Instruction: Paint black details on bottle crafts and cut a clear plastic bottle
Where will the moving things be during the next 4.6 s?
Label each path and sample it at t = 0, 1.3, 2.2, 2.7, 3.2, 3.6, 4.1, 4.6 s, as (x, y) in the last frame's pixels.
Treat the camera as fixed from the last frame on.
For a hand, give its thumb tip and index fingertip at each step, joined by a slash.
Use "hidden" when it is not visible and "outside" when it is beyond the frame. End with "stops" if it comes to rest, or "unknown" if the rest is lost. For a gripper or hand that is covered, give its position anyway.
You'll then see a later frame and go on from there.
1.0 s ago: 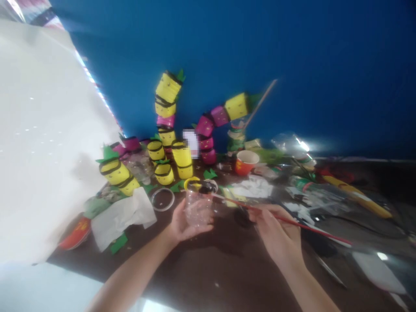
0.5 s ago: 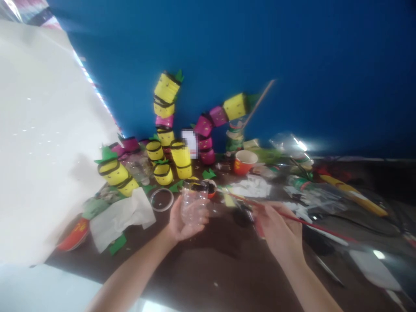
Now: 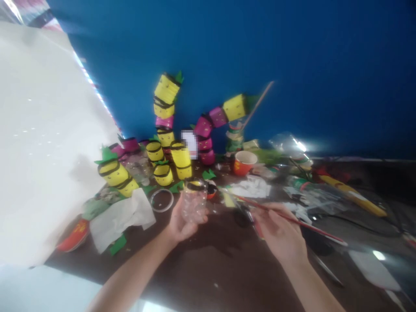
long red paintbrush: (274, 214) (278, 216) (258, 207) (272, 210) (269, 213) (268, 213) (267, 214) (273, 213)
left hand: (182, 192)/(198, 195) (186, 195)/(200, 196) (186, 197)/(205, 203) (186, 196)/(202, 198) stops
right hand: (270, 211)/(268, 208) (267, 210)/(265, 208) (260, 204)/(252, 208) (272, 206)/(265, 209) (267, 208)/(259, 208) (266, 209)/(258, 209) (265, 208)/(257, 209) (268, 204)/(260, 206)

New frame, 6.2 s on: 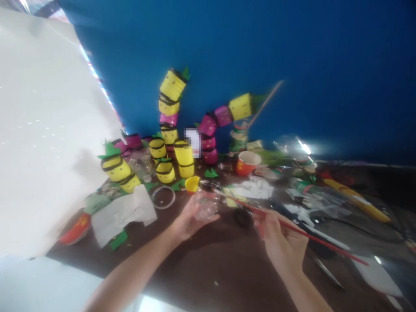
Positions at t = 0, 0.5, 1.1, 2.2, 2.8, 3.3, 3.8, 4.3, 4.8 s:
long red paintbrush: (281, 222) (286, 223) (286, 225) (292, 233) (292, 235) (291, 228) (284, 227) (285, 223) (288, 225)
left hand: (199, 205)/(205, 194) (196, 202)/(203, 191) (197, 202)/(204, 193) (198, 201)/(203, 190) (199, 202)/(202, 190) (200, 202)/(203, 191) (201, 205)/(205, 194) (198, 202)/(203, 192) (194, 197)/(203, 193)
right hand: (267, 214)/(260, 210) (271, 211)/(265, 209) (268, 216)/(265, 211) (269, 218)/(266, 215) (269, 220)/(265, 219) (274, 216)/(265, 212) (262, 215)/(255, 215) (266, 211)/(258, 212) unknown

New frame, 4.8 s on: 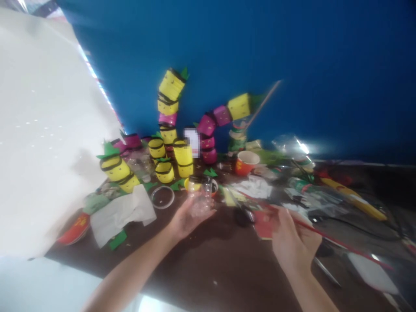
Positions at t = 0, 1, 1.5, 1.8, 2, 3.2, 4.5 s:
long red paintbrush: (286, 224) (291, 228) (288, 228) (298, 230) (291, 232) stops
left hand: (193, 196)/(202, 193) (201, 205)/(208, 195) (203, 208)/(208, 195) (199, 201)/(207, 193) (202, 203)/(207, 193) (202, 205)/(207, 194) (206, 210)/(201, 198)

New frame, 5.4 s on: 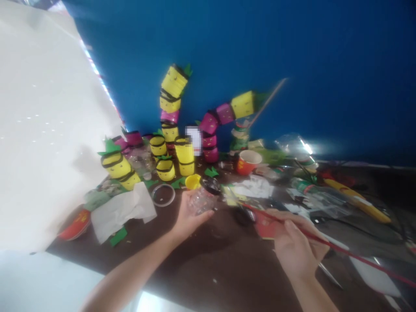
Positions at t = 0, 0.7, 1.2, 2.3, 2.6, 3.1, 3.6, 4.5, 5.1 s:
clear cut plastic bottle piece: (205, 197) (204, 196) (202, 196) (200, 196) (201, 196) (200, 196) (198, 194) (196, 192) (200, 195)
long red paintbrush: (304, 232) (305, 231) (295, 227) (297, 237) (293, 242) (292, 242) (292, 241) (296, 245) (288, 244)
left hand: (211, 212)/(196, 194) (210, 208)/(196, 194) (209, 206)/(195, 194) (206, 206)/(191, 189) stops
right hand: (285, 219)/(279, 218) (286, 217)/(278, 214) (278, 215)/(266, 212) (275, 221)/(269, 217) (266, 222)/(260, 217) (266, 221)/(258, 218) (266, 220)/(257, 217) (267, 223)/(262, 216) (259, 222)/(253, 217)

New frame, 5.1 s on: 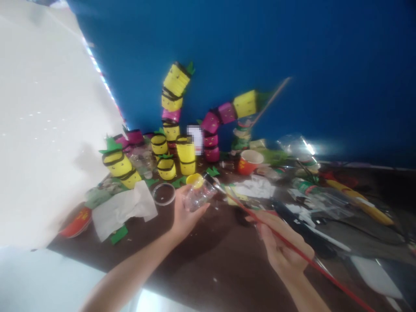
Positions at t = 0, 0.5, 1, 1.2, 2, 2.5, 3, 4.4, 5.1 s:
clear cut plastic bottle piece: (201, 194) (198, 192) (198, 191) (201, 194) (199, 191) (192, 186) (193, 190) (201, 197) (186, 188)
long red paintbrush: (290, 244) (289, 244) (299, 246) (291, 246) (289, 244) (295, 242) (301, 230) (285, 221) (282, 217)
left hand: (207, 204)/(189, 187) (206, 202)/(188, 185) (204, 202)/(187, 185) (206, 204)/(190, 187) (205, 202)/(188, 186) (199, 197)/(182, 182) (181, 184)/(199, 191) (210, 212)/(196, 192) (192, 195)/(187, 186)
right hand: (261, 222)/(255, 216) (262, 222)/(254, 219) (269, 224)/(267, 218) (262, 223)/(255, 217) (262, 222)/(254, 217) (264, 219)/(257, 214) (281, 213)/(270, 207) (271, 209)/(262, 203) (268, 204)/(261, 204)

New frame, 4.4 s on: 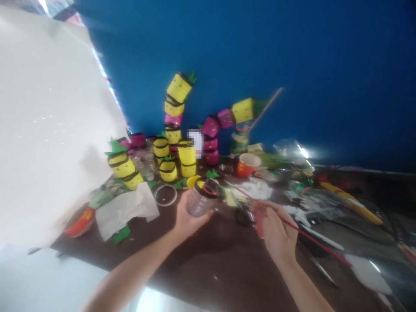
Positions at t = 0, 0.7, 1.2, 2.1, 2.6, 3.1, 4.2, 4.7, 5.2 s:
clear cut plastic bottle piece: (202, 198) (187, 189) (193, 194) stops
long red paintbrush: (281, 219) (278, 216) (258, 197) (247, 177) (248, 176) (250, 178) (248, 183) (254, 187) (260, 192)
left hand: (211, 212)/(197, 193) (193, 195)/(188, 187) (195, 199)/(193, 190) (196, 196)/(199, 192) (193, 195)/(199, 191) (195, 193)/(200, 191) (194, 194)/(200, 192) (192, 193)/(201, 191) (203, 205)/(198, 190)
right hand: (268, 208)/(260, 203) (265, 204)/(258, 204) (240, 189)/(237, 194) (230, 175)/(232, 186) (230, 174)/(231, 185) (231, 176)/(232, 186) (236, 175)/(233, 187) unknown

